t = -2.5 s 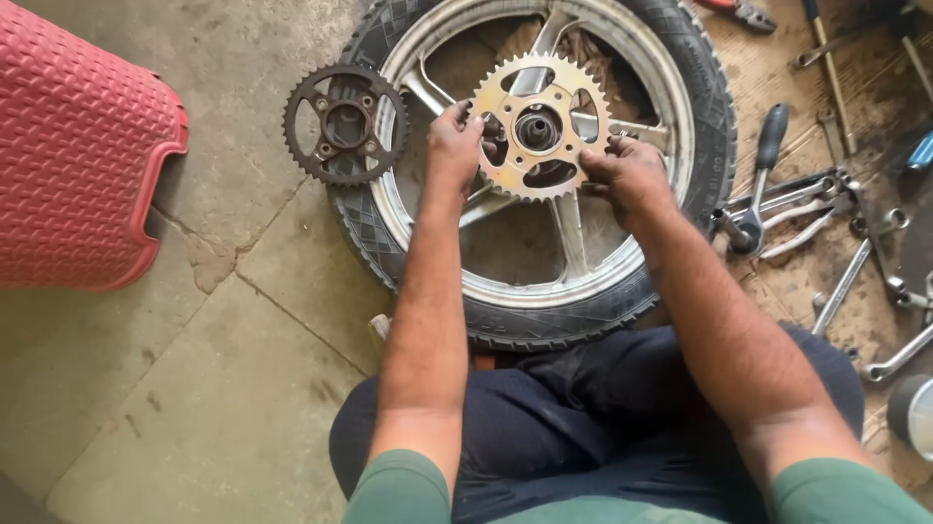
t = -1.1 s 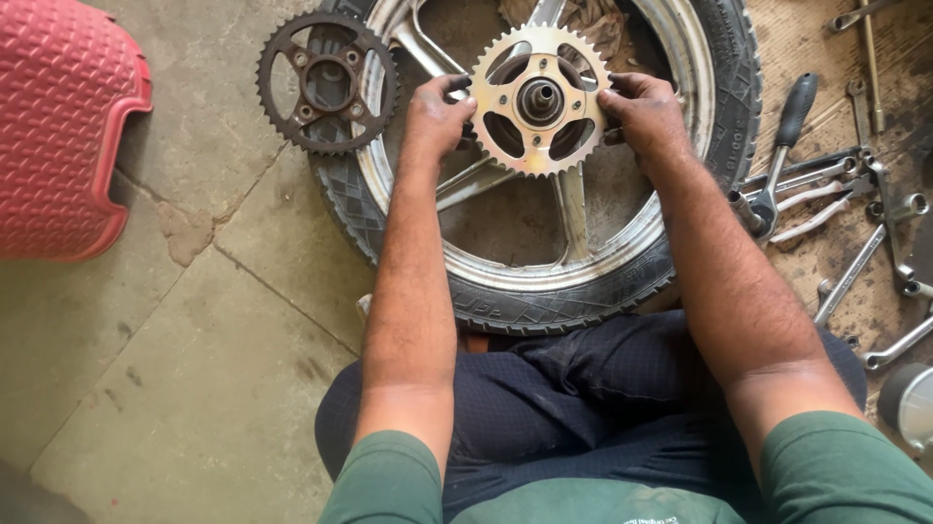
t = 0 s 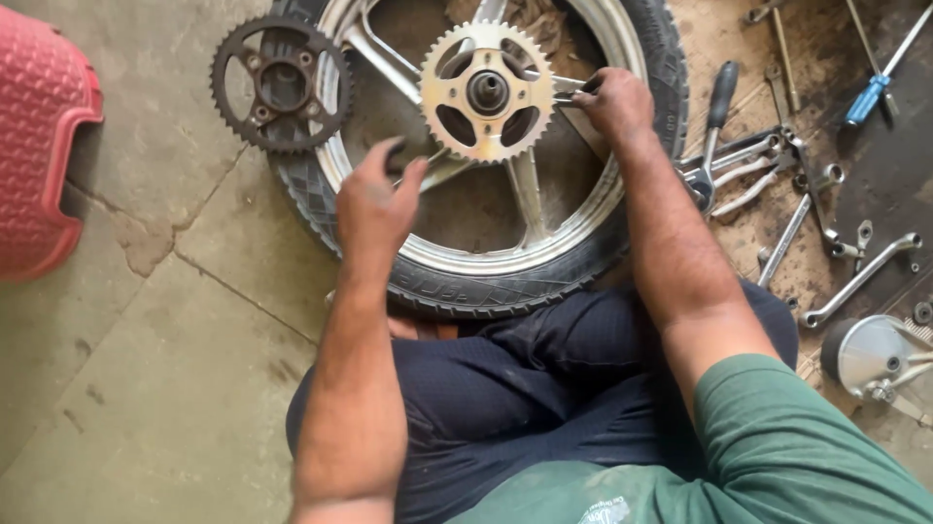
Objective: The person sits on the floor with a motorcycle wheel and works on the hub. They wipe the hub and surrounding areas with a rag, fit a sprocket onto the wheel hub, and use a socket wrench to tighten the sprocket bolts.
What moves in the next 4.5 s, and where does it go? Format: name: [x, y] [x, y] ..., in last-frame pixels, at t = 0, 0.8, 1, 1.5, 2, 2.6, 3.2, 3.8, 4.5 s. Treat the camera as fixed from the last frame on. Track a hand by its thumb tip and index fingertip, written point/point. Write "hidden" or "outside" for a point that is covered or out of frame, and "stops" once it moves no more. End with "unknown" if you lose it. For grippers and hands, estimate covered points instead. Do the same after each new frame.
left hand: [418, 158]/[395, 138] [438, 139]/[418, 121] [439, 137]/[416, 118] [441, 139]/[415, 116] [442, 140]/[415, 117] [442, 140]/[417, 118] [444, 140]/[418, 117] [443, 143]/[418, 120] [439, 143]/[413, 123]
right hand: [572, 99]/[588, 91] [535, 97]/[534, 80] [535, 103]/[528, 88] [523, 105]/[551, 93] [521, 112]/[554, 94] [524, 100]/[533, 89] [522, 102]/[544, 74] [528, 103]/[545, 86] [586, 95]/[596, 80]

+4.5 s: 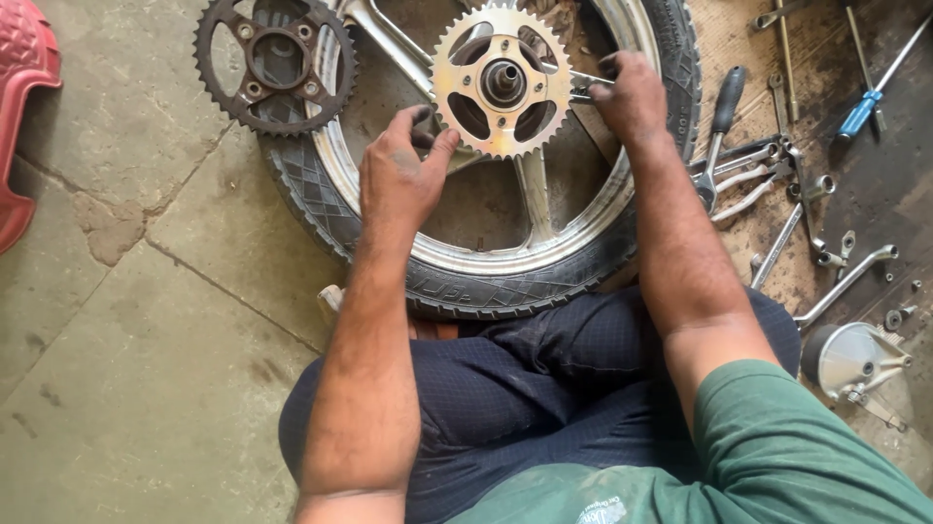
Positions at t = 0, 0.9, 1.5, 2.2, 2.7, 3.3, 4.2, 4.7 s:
shiny gold sprocket: [501, 80] [420, 141] [388, 204] [403, 197] stops
dirty floral rag: [553, 17] [553, 17] [553, 17] [646, 0] [845, 292] [549, 218] [572, 244] [569, 222]
left hand: [452, 131]/[422, 108] [363, 144]/[327, 130] [339, 199]/[280, 177] [360, 106]/[313, 103] [406, 86]/[383, 87] [428, 118]/[406, 111] [464, 123]/[433, 105] [465, 119]/[429, 100]
right hand: [592, 87]/[603, 72] [498, 163]/[490, 157] [561, 70]/[567, 74] [555, 65]/[547, 31] [594, 90]/[586, 70] [571, 72]/[584, 58] [536, 138]/[542, 108] [595, 99]/[588, 114]

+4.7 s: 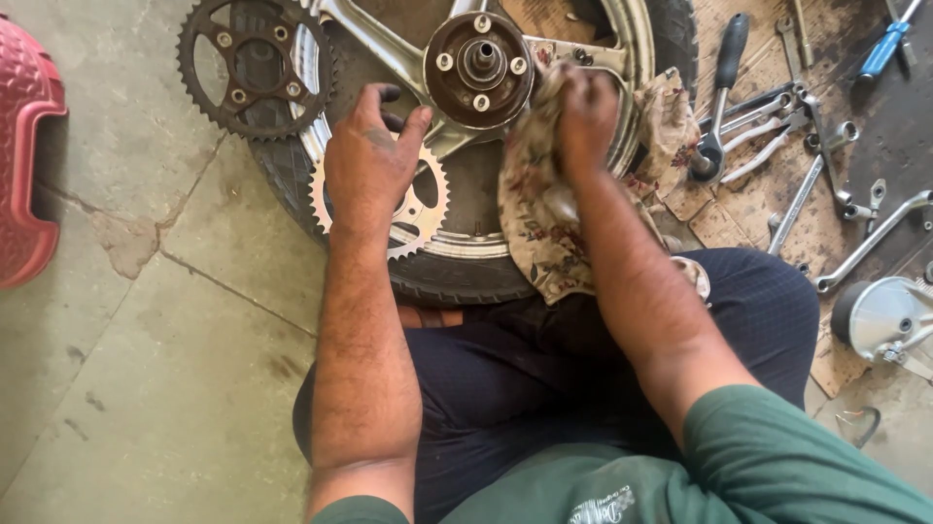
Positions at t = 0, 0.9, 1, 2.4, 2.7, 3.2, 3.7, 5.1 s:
dirty floral rag: [551, 204] [560, 203] [562, 211] [562, 216] [576, 205] [584, 204] [559, 147] [580, 162]
left hand: [429, 111]/[392, 95] [432, 113]/[397, 96] [432, 113]/[394, 94] [432, 104]/[392, 79] [433, 103]/[395, 80] [438, 103]/[394, 77] [438, 99]/[394, 80] [411, 72]/[365, 55]
right hand: [573, 72]/[568, 88] [534, 100]/[532, 22] [534, 140]/[548, 54] [541, 59]/[555, 38] [524, 82]/[537, 79] [534, 76]/[547, 64] outside [496, 121]/[505, 105]

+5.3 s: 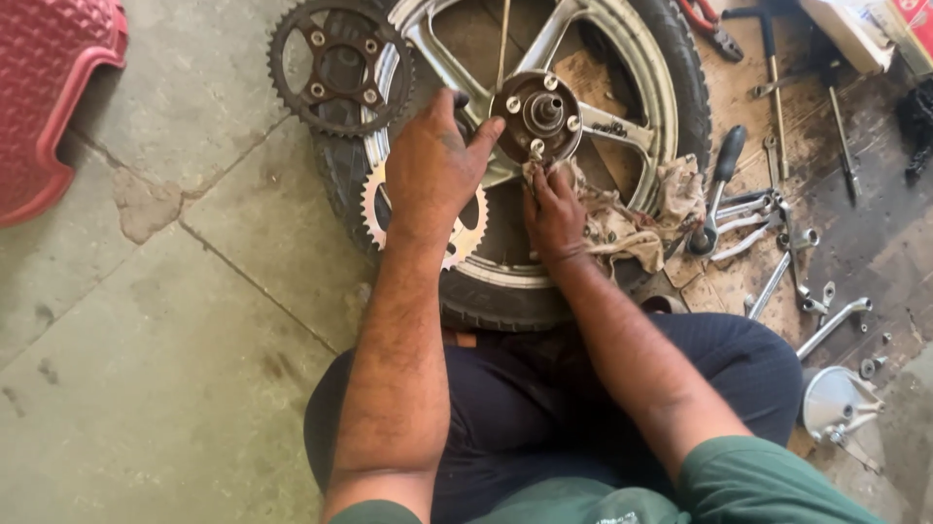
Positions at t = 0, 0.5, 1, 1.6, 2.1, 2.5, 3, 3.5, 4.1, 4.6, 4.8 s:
dirty floral rag: [620, 226] [613, 223] [618, 216] [634, 233] [627, 231] [629, 221] [632, 222] [623, 214] [613, 222] [594, 214] [624, 218]
left hand: [501, 127]/[459, 106] [502, 119]/[458, 96] [499, 116]/[450, 90] [514, 129]/[471, 107] [514, 124]/[468, 94] [508, 126]/[466, 106] [511, 137]/[472, 118] [502, 129]/[463, 107] [501, 128]/[464, 109] [503, 123]/[463, 104] [505, 122]/[466, 101]
right hand: [527, 185]/[535, 163] [509, 196]/[495, 151] [508, 210]/[502, 146] [520, 218]/[524, 151] [498, 180]/[514, 106] [513, 203]/[512, 137] [519, 214]/[519, 152] [469, 138]/[505, 80] [464, 127]/[481, 109] [461, 130]/[450, 135] [461, 125]/[453, 123]

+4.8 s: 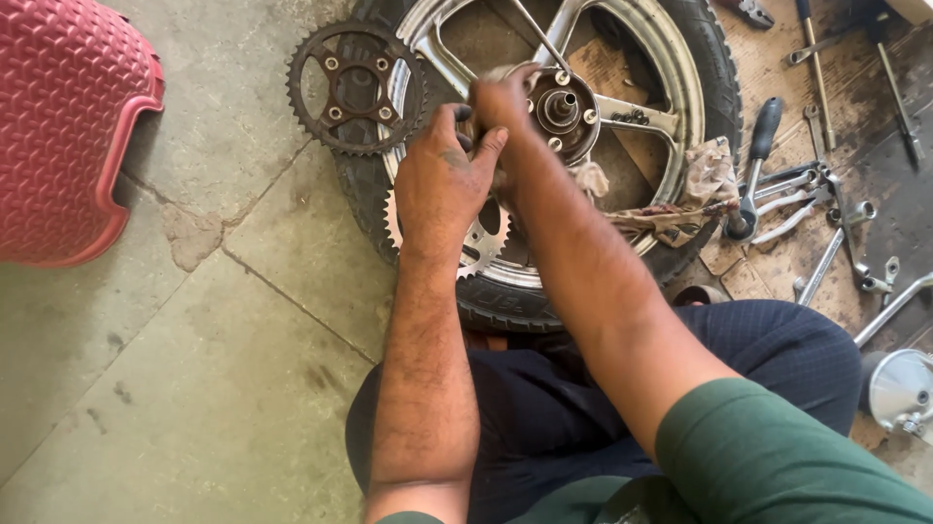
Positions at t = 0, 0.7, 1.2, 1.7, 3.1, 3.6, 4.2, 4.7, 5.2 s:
dirty floral rag: [649, 218] [633, 184] [590, 202] [628, 195] [633, 197] [638, 200] [578, 199] [573, 205] [641, 197]
left hand: [505, 136]/[464, 116] [507, 132]/[464, 115] [506, 139]/[462, 122] [513, 147]/[472, 130] stops
right hand: [468, 133]/[461, 130] [519, 215]/[523, 151] [624, 154]/[622, 136] [543, 187]/[552, 175] [553, 187]/[570, 162] [545, 181]/[558, 166] [599, 145]/[605, 133] [587, 162]/[598, 151] [560, 185]/[570, 168]

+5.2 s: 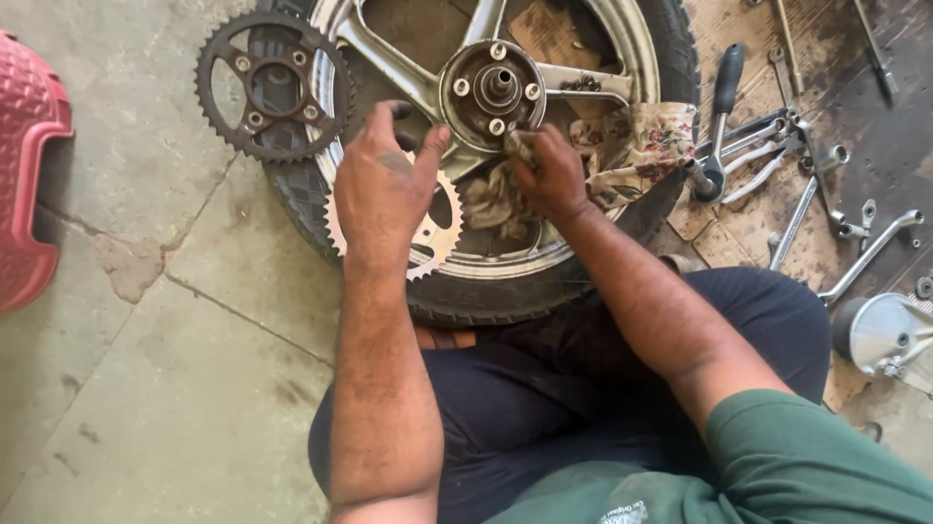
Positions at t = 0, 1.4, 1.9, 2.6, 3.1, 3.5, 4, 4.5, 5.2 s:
dirty floral rag: [598, 160] [596, 163] [542, 168] [517, 180] [529, 177] [524, 173] [579, 168] [532, 186] [519, 172]
right hand: [512, 155]/[521, 136] [474, 162]/[485, 153] [568, 106]/[577, 98] [510, 134]/[504, 143] [533, 117]/[529, 98] [545, 104]/[536, 100] [501, 147]/[493, 106] [520, 133]/[505, 112] [517, 136]/[529, 91]

